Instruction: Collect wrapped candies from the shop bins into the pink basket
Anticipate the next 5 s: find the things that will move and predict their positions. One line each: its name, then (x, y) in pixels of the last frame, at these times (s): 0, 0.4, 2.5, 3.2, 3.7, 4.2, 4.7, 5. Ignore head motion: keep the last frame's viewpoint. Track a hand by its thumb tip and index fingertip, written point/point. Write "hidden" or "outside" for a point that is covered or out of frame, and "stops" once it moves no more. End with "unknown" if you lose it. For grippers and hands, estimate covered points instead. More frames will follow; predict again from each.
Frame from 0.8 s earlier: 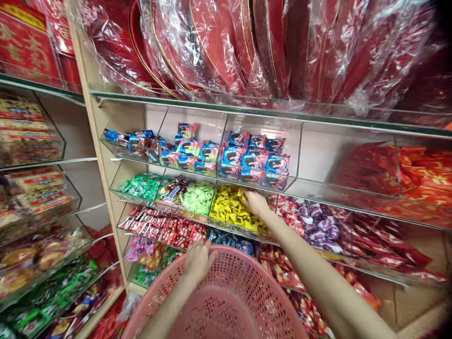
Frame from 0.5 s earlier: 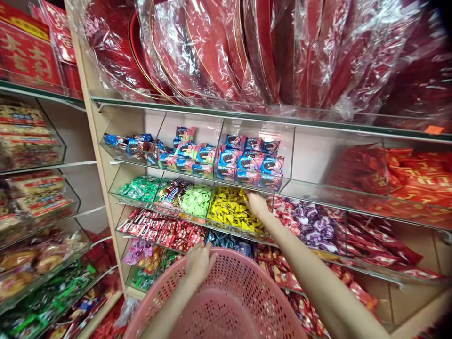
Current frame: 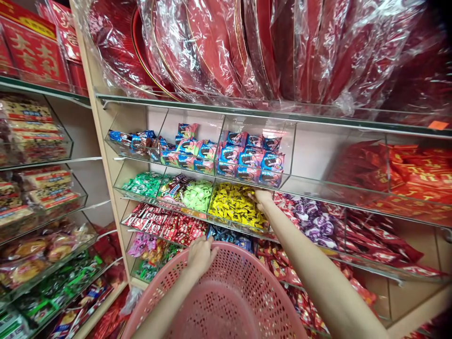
pink plastic basket: (215, 301) (219, 305) (223, 304) (222, 302) (217, 294) (213, 286) stops
left hand: (217, 247)/(213, 244) (219, 245)/(214, 242) (227, 253)/(224, 250) (225, 251)/(222, 248) (213, 245)/(213, 243) (209, 244)/(208, 245) (208, 242)/(207, 241) (208, 243)/(207, 240)

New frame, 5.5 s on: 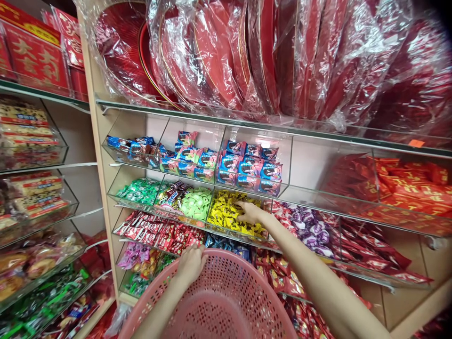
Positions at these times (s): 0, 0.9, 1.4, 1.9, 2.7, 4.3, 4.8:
pink plastic basket: (210, 303) (210, 308) (209, 307) (210, 308) (209, 331) (218, 318) (219, 315)
left hand: (206, 254)/(205, 252) (208, 254)/(205, 250) (206, 254)/(204, 249) (207, 254)/(205, 250) (212, 255)/(210, 252) (221, 258)/(219, 255) (222, 259)/(220, 256)
right hand: (238, 218)/(235, 202) (229, 214)/(235, 206) (238, 207)/(240, 203) (248, 190)/(247, 191) (218, 272)/(210, 275) unknown

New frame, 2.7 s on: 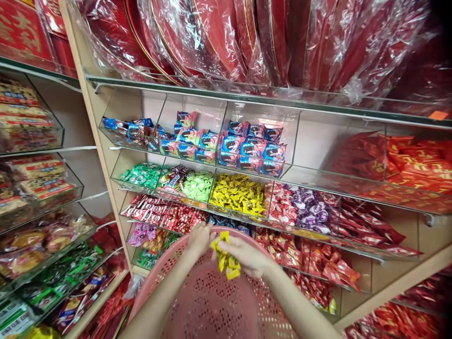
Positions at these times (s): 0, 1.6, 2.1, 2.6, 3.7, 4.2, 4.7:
pink plastic basket: (212, 294) (220, 284) (221, 282) (216, 279) (213, 274) stops
left hand: (214, 233)/(212, 230) (222, 235)/(221, 233) (223, 237)/(221, 234) (216, 235)/(215, 232) (209, 234)/(208, 231) stops

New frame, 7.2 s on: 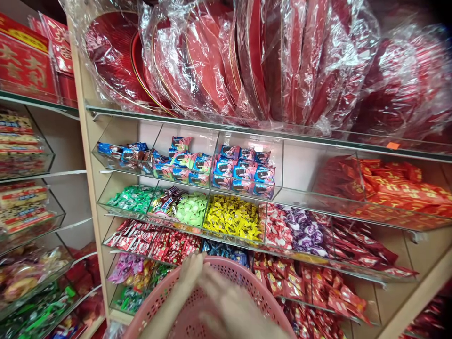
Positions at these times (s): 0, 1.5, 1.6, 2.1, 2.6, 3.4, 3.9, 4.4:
pink plastic basket: (208, 307) (206, 307) (206, 308) (207, 307) (209, 310) (207, 318) (205, 324) (204, 322)

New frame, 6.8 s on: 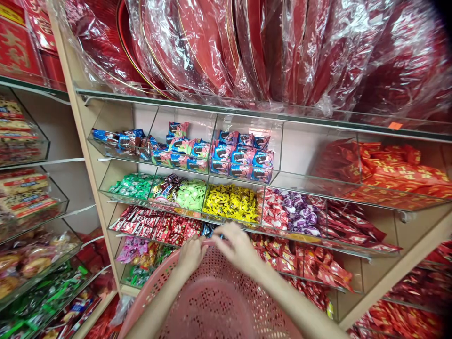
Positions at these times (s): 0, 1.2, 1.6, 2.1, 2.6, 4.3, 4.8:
pink plastic basket: (210, 299) (203, 288) (203, 290) (203, 287) (203, 290) (215, 300) (217, 288)
left hand: (205, 245)/(205, 242) (198, 242)/(197, 236) (198, 243)/(197, 237) (199, 242)/(198, 236) (198, 243)/(197, 237) (214, 249)/(214, 243) (214, 247)/(215, 243)
right hand: (214, 239)/(209, 238) (228, 202)/(229, 195) (227, 198)/(229, 196) (231, 190)/(230, 187) (237, 181)/(239, 177) unknown

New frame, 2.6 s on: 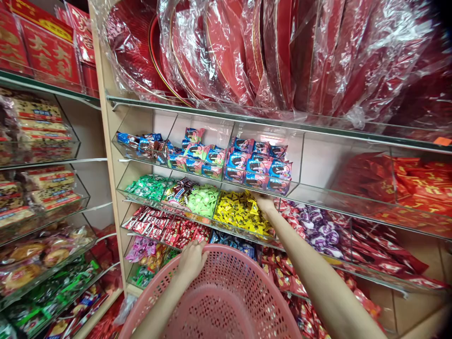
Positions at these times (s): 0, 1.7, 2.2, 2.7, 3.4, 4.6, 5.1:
pink plastic basket: (210, 301) (222, 315) (225, 302) (221, 298) (219, 288) stops
left hand: (207, 250)/(206, 243) (223, 258)/(223, 252) (223, 256)/(224, 252) (220, 254)/(220, 249) (217, 253)/(217, 246) (220, 252)/(219, 246) (216, 253)/(215, 246)

